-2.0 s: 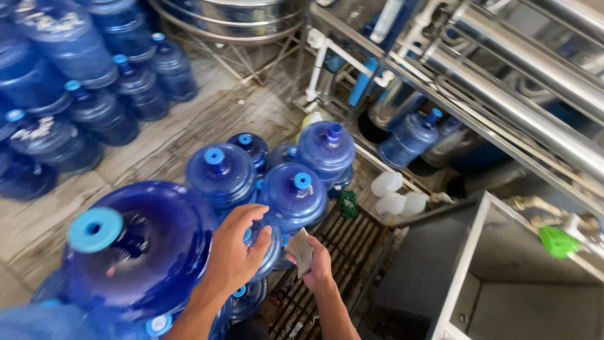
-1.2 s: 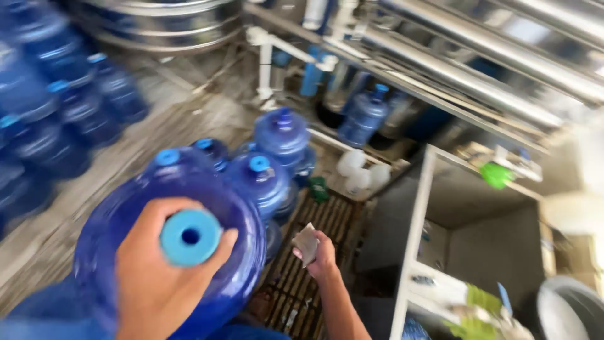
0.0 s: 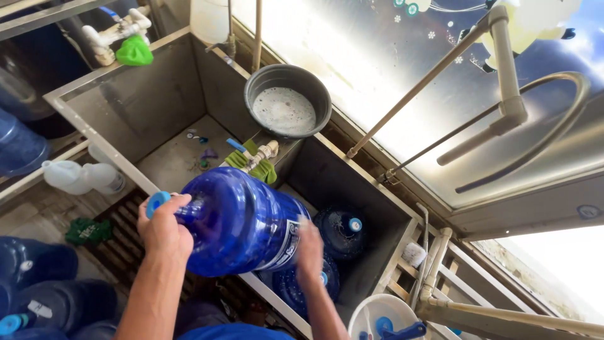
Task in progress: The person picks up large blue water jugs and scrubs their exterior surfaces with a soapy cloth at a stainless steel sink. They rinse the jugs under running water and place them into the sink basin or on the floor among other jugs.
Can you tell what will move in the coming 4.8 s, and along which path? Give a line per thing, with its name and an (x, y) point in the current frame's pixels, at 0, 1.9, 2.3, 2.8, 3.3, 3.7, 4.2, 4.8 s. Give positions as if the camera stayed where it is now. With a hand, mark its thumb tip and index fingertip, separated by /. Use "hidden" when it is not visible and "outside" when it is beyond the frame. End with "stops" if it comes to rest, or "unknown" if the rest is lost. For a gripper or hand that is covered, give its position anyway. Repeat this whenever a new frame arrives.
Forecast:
large dark blue water jug with light blue cap: (236, 224) (236, 209) (231, 203) (221, 214) (242, 227) (206, 220) (203, 232) (194, 200)
small beige scrubbing cloth: (303, 227) (285, 123) (300, 185) (279, 206) (282, 212) (284, 218) (264, 213) (229, 204)
left hand: (186, 197)/(160, 198) (178, 208)/(185, 205) (183, 172)/(171, 158) (175, 189)/(160, 170) (238, 194)/(221, 178) (158, 183)/(138, 153) (190, 206)/(183, 190) (137, 136)/(111, 127)
right hand: (302, 225)/(292, 225) (284, 130)/(296, 99) (297, 188)/(297, 178) (276, 202)/(274, 196) (224, 209)/(231, 188) (276, 218)/(280, 207) (206, 186)/(209, 175) (223, 201)/(236, 191)

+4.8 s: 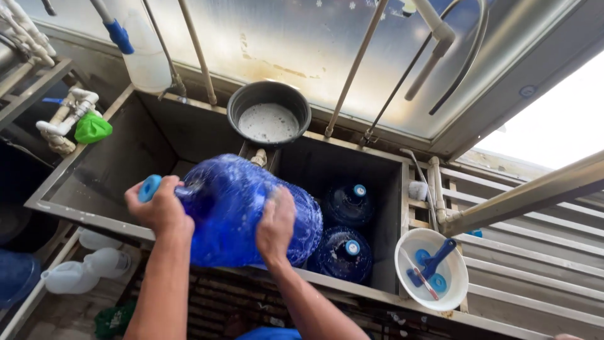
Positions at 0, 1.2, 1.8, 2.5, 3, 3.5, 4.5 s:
large dark blue water jug with light blue cap: (243, 213) (245, 216) (246, 217) (239, 220) (233, 226) (240, 216) (264, 218)
small beige scrubbing cloth: (275, 203) hidden hidden hidden (295, 225) (278, 174) hidden
left hand: (174, 177)/(147, 181) (209, 201)/(186, 183) (224, 204)/(202, 187) (200, 202)/(177, 190) (150, 203)/(130, 213) (200, 204)/(176, 185) (186, 192)/(162, 193)
right hand: (269, 202)/(274, 190) (271, 175)/(261, 169) (227, 191)/(225, 174) (207, 208)/(200, 187) (286, 232)/(301, 217) (273, 170)/(266, 170) (338, 238)/(327, 247)

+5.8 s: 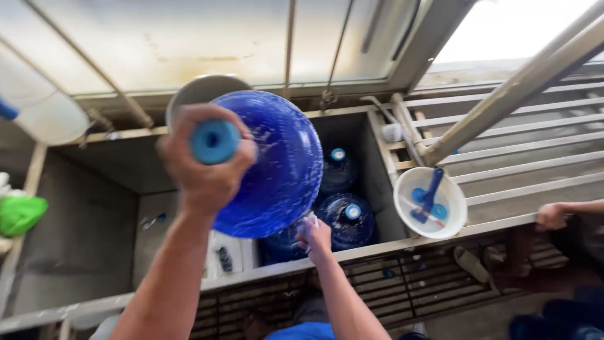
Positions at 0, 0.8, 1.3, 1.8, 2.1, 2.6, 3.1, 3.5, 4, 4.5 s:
large dark blue water jug with light blue cap: (257, 162) (309, 148) (294, 164) (283, 174) (283, 174) (283, 174) hidden hidden hidden hidden
small beige scrubbing cloth: (307, 229) (348, 200) (332, 221) (335, 236) (347, 265) outside outside outside outside outside
left hand: (250, 135)/(232, 120) (314, 159)/(314, 147) (290, 163)/(284, 152) (310, 194)/(312, 193) (332, 216)/(335, 216) (366, 268)/(369, 270) outside outside outside outside
right hand: (305, 219)/(302, 223) (346, 194)/(343, 197) (332, 214)/(330, 216) (337, 228)/(334, 229) (353, 256)/(348, 255) (384, 334)/(381, 332) outside outside outside outside

